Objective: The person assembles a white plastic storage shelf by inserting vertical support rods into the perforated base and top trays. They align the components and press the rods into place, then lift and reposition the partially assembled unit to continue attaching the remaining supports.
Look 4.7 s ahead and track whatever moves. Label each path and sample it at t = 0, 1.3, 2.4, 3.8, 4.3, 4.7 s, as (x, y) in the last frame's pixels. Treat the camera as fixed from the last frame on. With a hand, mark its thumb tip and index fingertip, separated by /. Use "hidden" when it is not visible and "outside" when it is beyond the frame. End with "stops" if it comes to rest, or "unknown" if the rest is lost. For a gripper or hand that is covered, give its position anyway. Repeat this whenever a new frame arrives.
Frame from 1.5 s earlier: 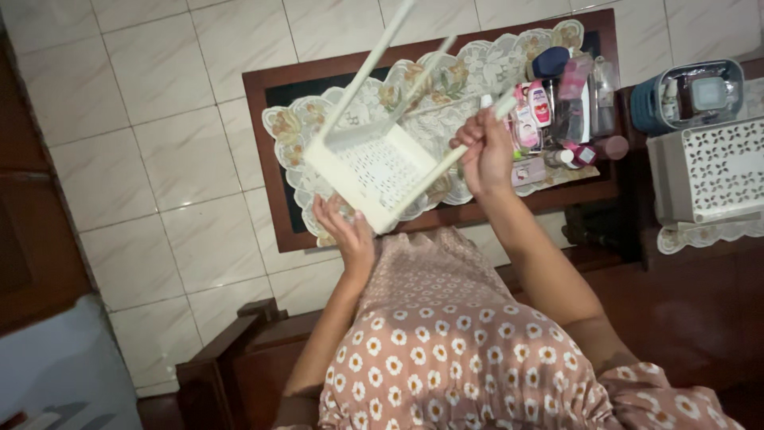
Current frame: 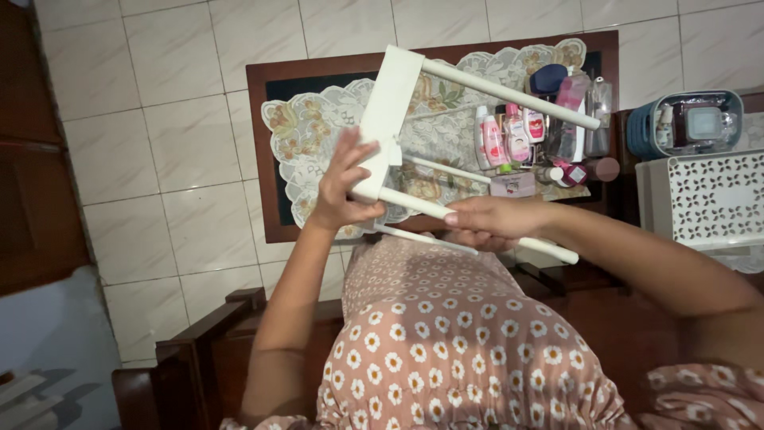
white perforated shelf tray with rods: (384, 125) (415, 124) (367, 140) (359, 173) (356, 172) (348, 170)
white plastic support rod: (477, 225) (501, 231) (580, 175) (545, 179) (534, 171) (527, 168)
white plastic support rod: (426, 239) hidden hidden (477, 190) (473, 183) (469, 178)
left hand: (389, 199)/(368, 172) (419, 218)/(402, 194) (392, 268)/(418, 206) (411, 283)/(420, 231) (409, 276)/(412, 229) (408, 274)/(417, 225)
right hand: (449, 218)/(459, 233) (443, 231)/(447, 230) (491, 212)/(504, 194) (456, 212)/(491, 212) (468, 228)/(475, 213) (457, 221)/(471, 215)

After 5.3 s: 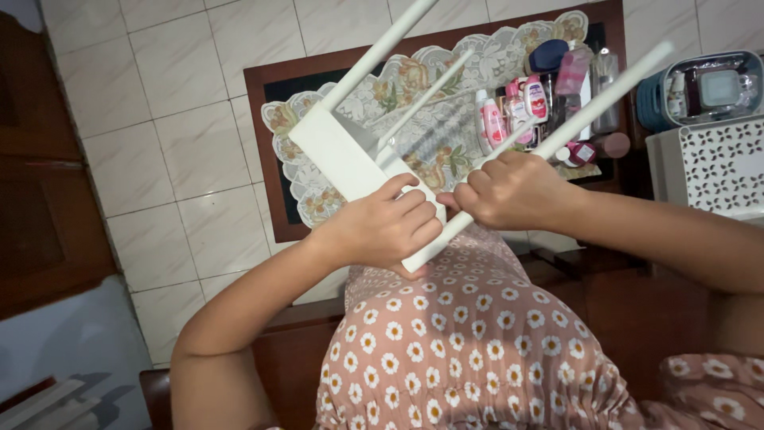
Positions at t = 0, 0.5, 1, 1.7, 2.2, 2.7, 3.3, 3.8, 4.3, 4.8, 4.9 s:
white perforated shelf tray with rods: (362, 177) (374, 193) (390, 205) (392, 204) (395, 201) (379, 138) (366, 151) (355, 160) (359, 156) (378, 158) (377, 155)
white plastic support rod: (549, 146) (551, 145) (573, 145) (580, 145) (578, 142) (603, 138) (584, 118) (544, 137) (544, 115) (556, 147) (561, 134)
left hand: (426, 274)/(423, 225) (413, 208)/(421, 206) (415, 179)/(423, 169) (406, 170)/(420, 165) (403, 185)/(414, 183) (461, 277)/(452, 187) (422, 251)/(423, 207) (428, 255)/(419, 213) (433, 244)/(426, 202) (444, 253)/(448, 206) (446, 246)/(445, 200)
right hand: (450, 195)/(494, 197) (453, 204)/(494, 200) (461, 210)/(510, 208) (467, 203)/(514, 201) (463, 204)/(511, 197) (471, 177)/(511, 182) (448, 165)/(501, 184) (463, 216)/(489, 198) (450, 172)/(478, 170) (473, 201)/(485, 197) (468, 182)/(496, 180)

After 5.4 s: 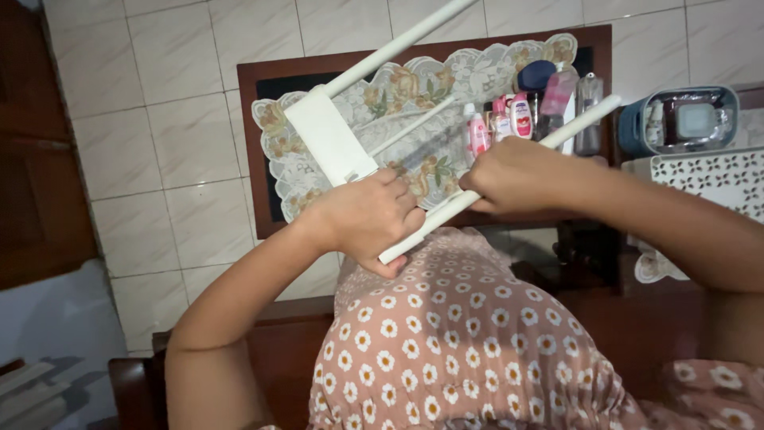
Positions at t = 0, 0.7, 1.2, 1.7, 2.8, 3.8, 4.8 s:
white perforated shelf tray with rods: (340, 161) (355, 158) (316, 151) (299, 141) (294, 140) (296, 140) (285, 144)
white plastic support rod: (525, 159) (533, 166) (479, 143) (462, 150) (451, 164) (451, 169) (434, 179)
left hand: (398, 262)/(395, 220) (408, 261)/(408, 218) (372, 248)/(374, 205) (353, 246)/(362, 200) (341, 248)/(344, 206) (340, 248)/(343, 207) (335, 245)/(335, 206)
right hand: (471, 206)/(477, 195) (479, 218)/(483, 208) (417, 176)/(438, 171) (396, 194)/(412, 188) (418, 207)/(417, 185) (413, 211)/(422, 202) (420, 206)/(421, 191)

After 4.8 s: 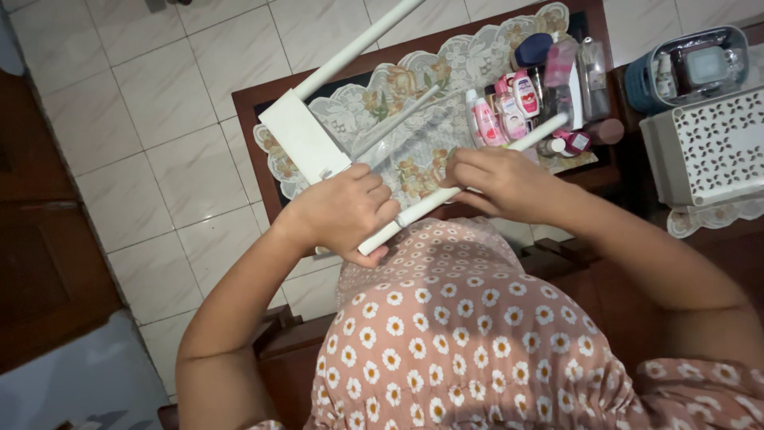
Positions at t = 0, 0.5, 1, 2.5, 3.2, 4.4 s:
white perforated shelf tray with rods: (313, 161) (334, 187) (333, 206) (432, 141) (401, 168) (311, 154)
white plastic support rod: (483, 168) (508, 194) (509, 184) outside (692, 54) (692, 54)
white plastic support rod: hidden (459, 181) (463, 172) (575, 134) (526, 157) (437, 76)
left hand: (379, 253)/(372, 214) (383, 248)/(367, 207) (372, 246)/(346, 210) (398, 167)/(390, 130) (345, 169)/(329, 133) (350, 242)/(341, 177)
right hand: (457, 199)/(456, 184) (490, 197)/(489, 178) (516, 208)/(504, 189) (583, 15)/(584, 6) (528, 140)/(529, 134) (411, 90)/(412, 116)

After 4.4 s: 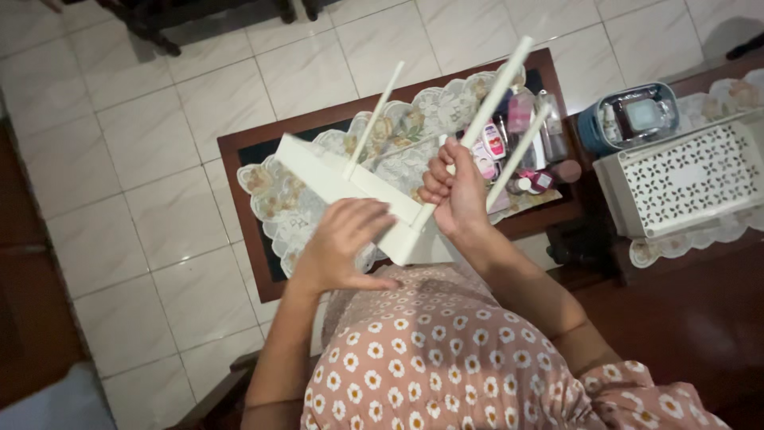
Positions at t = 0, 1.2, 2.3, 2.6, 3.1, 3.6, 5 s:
white perforated shelf tray with rods: (358, 197) (333, 163) (332, 164) (321, 165) (329, 168) (327, 166) (329, 176)
white plastic support rod: (475, 129) (524, 177) (536, 197) (509, 167) (532, 180) (517, 165) (525, 185)
left hand: (397, 281)/(388, 219) (404, 283)/(401, 234) (418, 304)/(414, 254) (404, 294)/(404, 236) (429, 306)/(420, 250) (416, 284)/(406, 240) (424, 295)/(414, 253)
right hand: (450, 140)/(451, 163) (461, 238)/(485, 232) (465, 273)/(477, 248) (447, 229)/(469, 207) (465, 258)/(478, 249) (449, 238)/(470, 215) (461, 260)/(474, 238)

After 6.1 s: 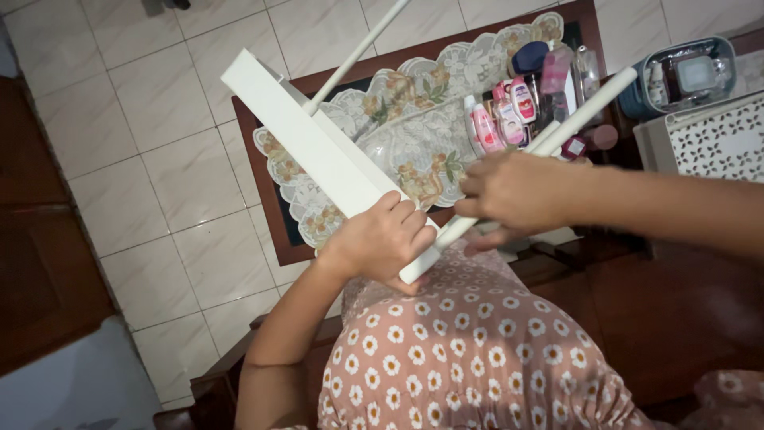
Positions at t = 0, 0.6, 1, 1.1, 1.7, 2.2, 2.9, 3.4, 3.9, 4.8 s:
white perforated shelf tray with rods: (328, 159) (330, 149) (349, 144) (342, 144) (336, 141) (325, 134) (320, 126) (320, 125) (305, 127) (309, 137)
white plastic support rod: (537, 155) (553, 162) (572, 186) (567, 189) (563, 172) (537, 179) (537, 197) (526, 192) (509, 191) (501, 178)
left hand: (420, 287)/(414, 236) (425, 291)/(419, 239) (447, 284)/(440, 241) (441, 284)/(427, 246) (433, 289)/(428, 234) (406, 279)/(411, 231) (399, 278)/(399, 234) (400, 279)/(406, 231) (393, 279)/(395, 233) (393, 276)/(391, 226)
right hand: (464, 246)/(475, 210) (477, 235)/(509, 199) (493, 254)/(505, 244) (493, 256)/(498, 240) (488, 238)/(493, 226) (469, 228)/(489, 206) (457, 247)/(482, 223) (456, 245)/(483, 238) (449, 240)/(481, 210) (440, 229)/(459, 202)

